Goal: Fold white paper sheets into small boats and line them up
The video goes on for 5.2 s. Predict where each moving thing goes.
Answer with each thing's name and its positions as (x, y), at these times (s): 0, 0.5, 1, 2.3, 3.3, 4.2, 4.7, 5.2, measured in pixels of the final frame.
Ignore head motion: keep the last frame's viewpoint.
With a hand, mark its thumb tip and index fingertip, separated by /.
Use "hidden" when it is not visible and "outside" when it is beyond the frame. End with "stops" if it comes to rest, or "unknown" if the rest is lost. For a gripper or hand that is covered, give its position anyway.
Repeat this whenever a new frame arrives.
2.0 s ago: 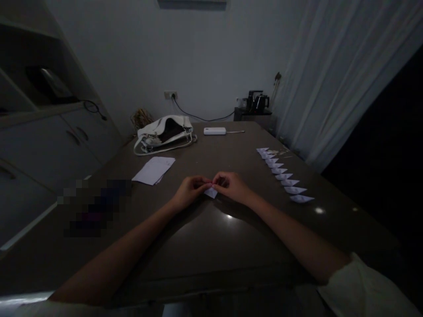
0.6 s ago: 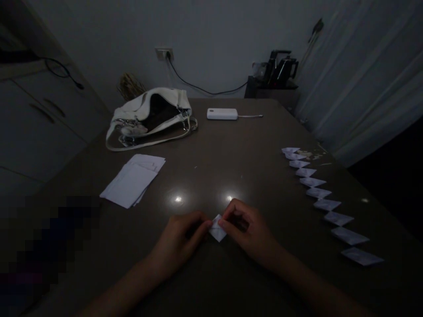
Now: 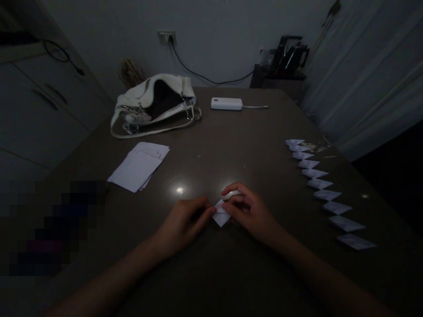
left hand: (214, 211)/(208, 221) (216, 210)/(209, 223) (217, 214)/(210, 227) (217, 214)/(221, 192) (220, 225)/(227, 198) (218, 218)/(228, 202) (216, 211)/(222, 208) (216, 211)/(225, 203)
right hand: (222, 206)/(223, 197) (220, 210)/(217, 209) (218, 218)/(224, 228) (224, 203)/(226, 211) (217, 219)/(224, 207) (219, 211)/(218, 208) (222, 204)/(222, 205) (223, 204)/(220, 204)

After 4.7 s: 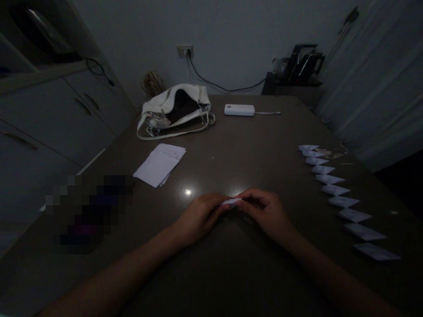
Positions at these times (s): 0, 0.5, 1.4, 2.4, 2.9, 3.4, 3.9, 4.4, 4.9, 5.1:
left hand: (229, 207)/(234, 206) (230, 207)/(238, 201) (226, 203)/(228, 210) (226, 205)/(228, 207) (228, 206)/(228, 208) (229, 206)/(229, 210) (227, 205)/(228, 209) (228, 208)/(228, 213) stops

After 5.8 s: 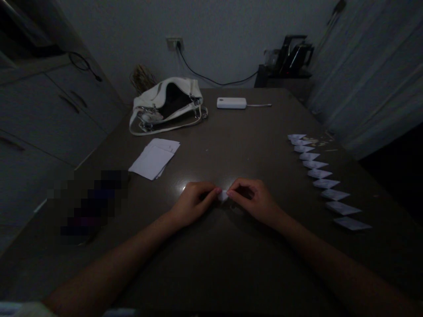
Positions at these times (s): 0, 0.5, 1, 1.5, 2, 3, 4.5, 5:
folded white paper boat: (223, 195) (224, 203) (226, 199) (225, 192) (222, 208) (224, 190) stops
left hand: (220, 191)/(217, 202) (223, 196)/(216, 208) (222, 194)/(214, 207) (224, 197)/(219, 207) (223, 195)/(214, 209) (219, 186)/(217, 200) (225, 199)/(228, 188) (225, 196)/(228, 187)
right hand: (227, 193)/(229, 198) (224, 201)/(229, 213) (220, 208)/(225, 212) (227, 196)/(233, 207) (225, 205)/(233, 214) (230, 188)/(233, 200) (226, 194)/(226, 194) (225, 194)/(225, 193)

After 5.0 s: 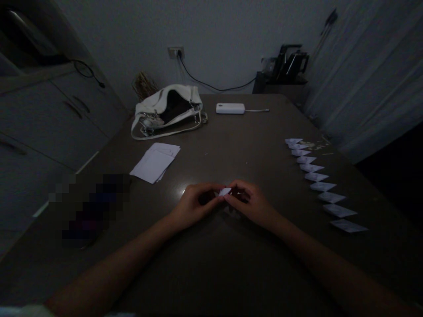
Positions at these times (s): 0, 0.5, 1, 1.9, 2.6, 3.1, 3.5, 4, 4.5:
folded white paper boat: (224, 193) (225, 195) (226, 194) (224, 204) (222, 202) (219, 196) (219, 197) (222, 198) (223, 202)
left hand: (224, 199)/(227, 190) (223, 203)/(229, 190) (221, 202)/(225, 191) (224, 212)/(228, 200) (225, 207)/(220, 204) (224, 199)/(215, 201) (224, 201)/(216, 202) (225, 199)/(220, 203) (223, 201)/(220, 206)

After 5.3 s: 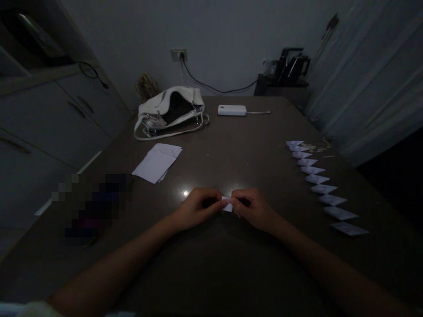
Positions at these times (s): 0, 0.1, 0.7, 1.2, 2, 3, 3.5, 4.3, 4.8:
folded white paper boat: (227, 203) (229, 199) (230, 217) (230, 212) (225, 202) (223, 210) (224, 209) (226, 200) (228, 198)
left hand: (227, 203)/(223, 209) (228, 204)/(224, 210) (228, 219)/(227, 222) (231, 214)/(229, 221) (227, 205)/(226, 215) (226, 202)/(220, 219) (227, 202)/(219, 217) (225, 197)/(221, 202) (224, 201)/(229, 196)
right hand: (230, 199)/(238, 213) (232, 196)/(240, 211) (223, 210)/(229, 222) (224, 203)/(230, 217) (225, 199)/(227, 215) (224, 207)/(230, 222) (226, 204)/(231, 218) (227, 198)/(233, 210) (230, 190)/(235, 207)

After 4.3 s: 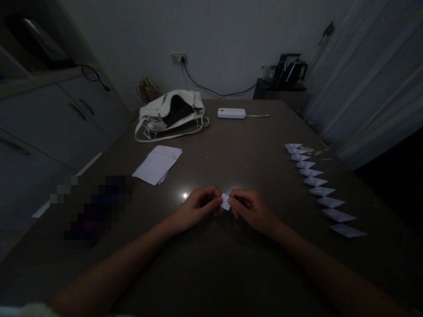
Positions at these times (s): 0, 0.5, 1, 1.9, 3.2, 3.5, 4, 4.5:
left hand: (224, 199)/(220, 204) (223, 203)/(228, 198) (224, 201)/(223, 201) (223, 202)/(222, 203) (218, 198)/(227, 202) (226, 206)/(220, 201) (225, 203)/(218, 202) (225, 202)/(223, 201)
right hand: (227, 200)/(233, 212) (229, 192)/(234, 209) (227, 199)/(226, 199) (227, 203)/(226, 205) (233, 194)/(235, 196) (234, 192)/(236, 195) (229, 199)/(225, 192) (226, 200)/(227, 195)

